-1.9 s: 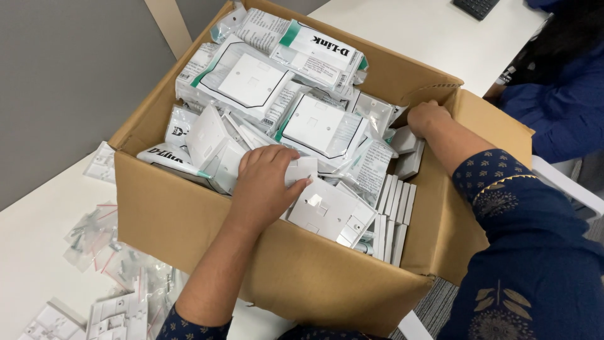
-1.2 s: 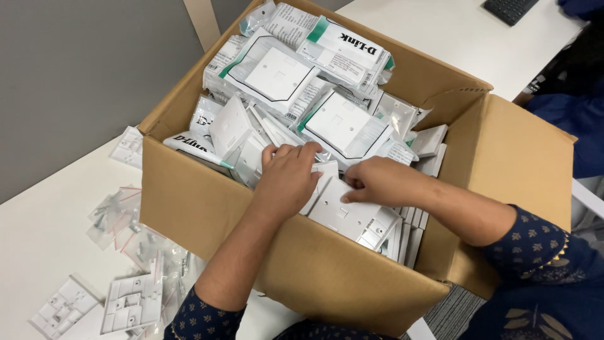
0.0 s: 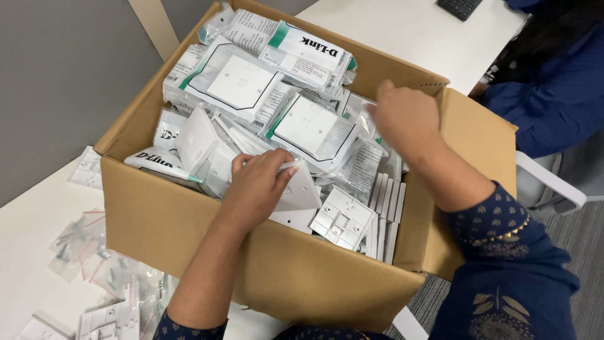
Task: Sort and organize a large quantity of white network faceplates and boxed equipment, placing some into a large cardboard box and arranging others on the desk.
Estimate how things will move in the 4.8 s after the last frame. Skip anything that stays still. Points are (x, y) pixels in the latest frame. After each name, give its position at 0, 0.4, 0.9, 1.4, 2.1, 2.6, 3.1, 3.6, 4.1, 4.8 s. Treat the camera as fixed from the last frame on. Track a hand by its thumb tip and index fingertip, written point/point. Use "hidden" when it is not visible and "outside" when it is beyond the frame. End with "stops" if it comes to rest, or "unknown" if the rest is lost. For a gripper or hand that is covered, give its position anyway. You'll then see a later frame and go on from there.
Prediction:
white square faceplate: (298, 186) (306, 177) (406, 125) (390, 142) hidden hidden hidden hidden hidden hidden
white square faceplate: hidden hidden hidden hidden (248, 148) (278, 155) (407, 113) (394, 135) (391, 155) hidden
left hand: (292, 169)/(288, 164) (293, 169)/(287, 155) (291, 172)/(291, 153) (265, 170)/(263, 143) (247, 158)/(229, 128) (250, 144)/(222, 121) (256, 144)/(221, 118) (259, 145)/(223, 119) (258, 146)/(225, 120) (243, 143)/(217, 122)
right hand: (371, 116)/(381, 109) (325, 173)/(318, 151) (415, 106)/(425, 108) (389, 116)/(392, 115) (265, 158)/(274, 148) (303, 153)/(306, 145) (418, 82)/(425, 85) (402, 109)/(401, 122) (388, 146)/(398, 155) (383, 119)/(381, 110)

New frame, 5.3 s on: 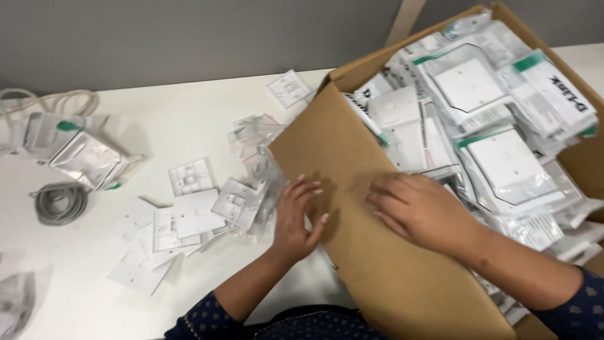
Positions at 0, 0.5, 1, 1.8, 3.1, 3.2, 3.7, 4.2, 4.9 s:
faceplate in clear and green plastic packet: (90, 160) (90, 160) (105, 174) (426, 165) (552, 160) (560, 162) outside (561, 153) (552, 142)
left hand: (322, 215)/(316, 192) (123, 190)/(67, 192) (108, 175)/(64, 186) (368, 201)/(350, 146) (394, 229)/(402, 178) stops
right hand: (384, 213)/(374, 195) (369, 223)/(356, 209) (361, 225)/(350, 210) (496, 172)/(498, 137) (584, 159)/(593, 162) (599, 162)/outside outside (576, 173)/(575, 187) (529, 149)/(560, 125)

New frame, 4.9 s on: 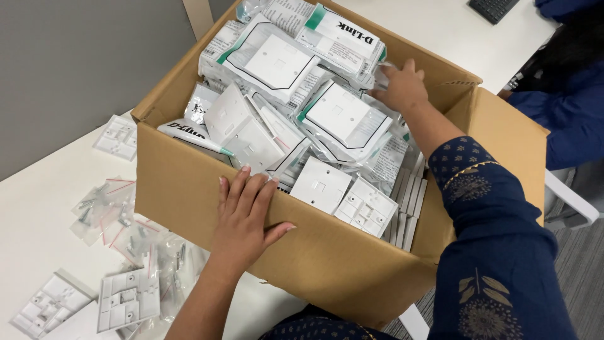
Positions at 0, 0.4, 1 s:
right hand: (372, 97)/(383, 68) (399, 82)/(413, 96) (387, 81)/(391, 98)

